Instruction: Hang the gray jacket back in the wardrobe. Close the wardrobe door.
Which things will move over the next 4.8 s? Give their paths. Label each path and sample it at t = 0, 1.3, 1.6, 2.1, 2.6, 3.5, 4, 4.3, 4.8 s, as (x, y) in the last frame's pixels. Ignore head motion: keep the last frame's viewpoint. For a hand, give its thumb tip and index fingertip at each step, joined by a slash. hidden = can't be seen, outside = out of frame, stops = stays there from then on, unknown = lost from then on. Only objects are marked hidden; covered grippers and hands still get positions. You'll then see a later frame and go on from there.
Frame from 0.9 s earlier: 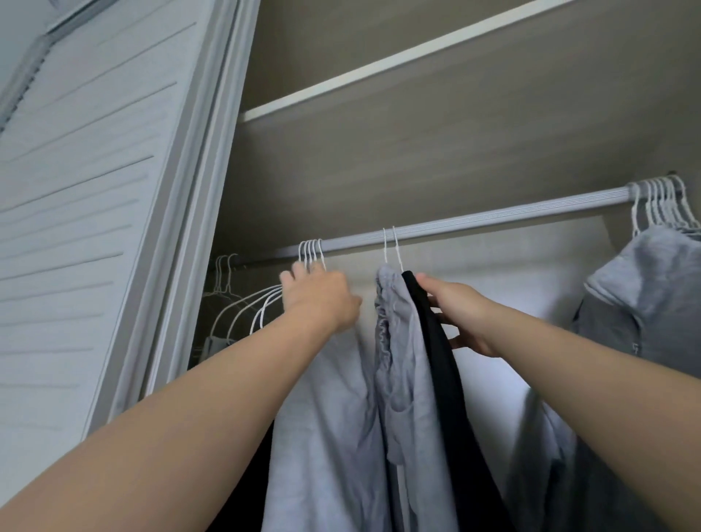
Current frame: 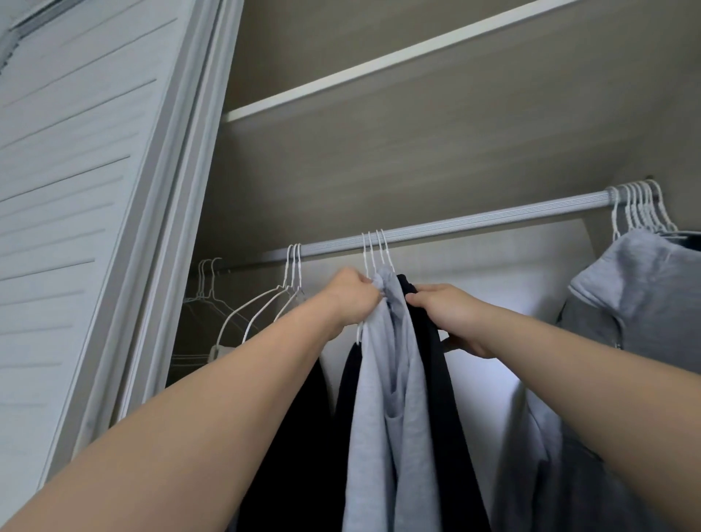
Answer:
bunch of gray, black and white clothes on hangers: (383, 411) (376, 405) (388, 402) (409, 392) (391, 404) outside stops
white louvered sliding wardrobe door: (68, 247) (68, 247) (68, 247) (68, 247) (68, 247) (68, 247) (68, 247) outside outside
left hand: (376, 292)/(379, 301) (327, 301)/(334, 301) (363, 302)/(370, 302) (380, 267)/(391, 293) (376, 282)/(387, 293) (322, 419)/(322, 383) outside outside outside
right hand: (409, 300)/(391, 306) (412, 293)/(397, 307) (396, 303)/(385, 307) (392, 263)/(408, 272) (389, 278)/(378, 298) (452, 385)/(446, 419) outside outside outside

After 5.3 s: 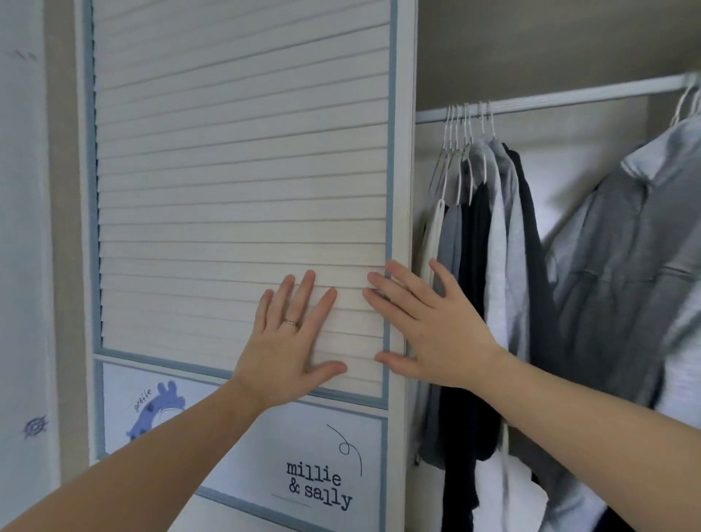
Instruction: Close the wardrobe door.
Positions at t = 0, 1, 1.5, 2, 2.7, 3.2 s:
white louvered sliding wardrobe door: (243, 252) (407, 268) (519, 270) (603, 273) (642, 273) (626, 269)
left hand: (345, 360)/(328, 291) (554, 394)/(548, 315) outside/(697, 330) outside outside outside
right hand: (378, 348)/(374, 283) (629, 367)/(629, 297) outside outside outside outside

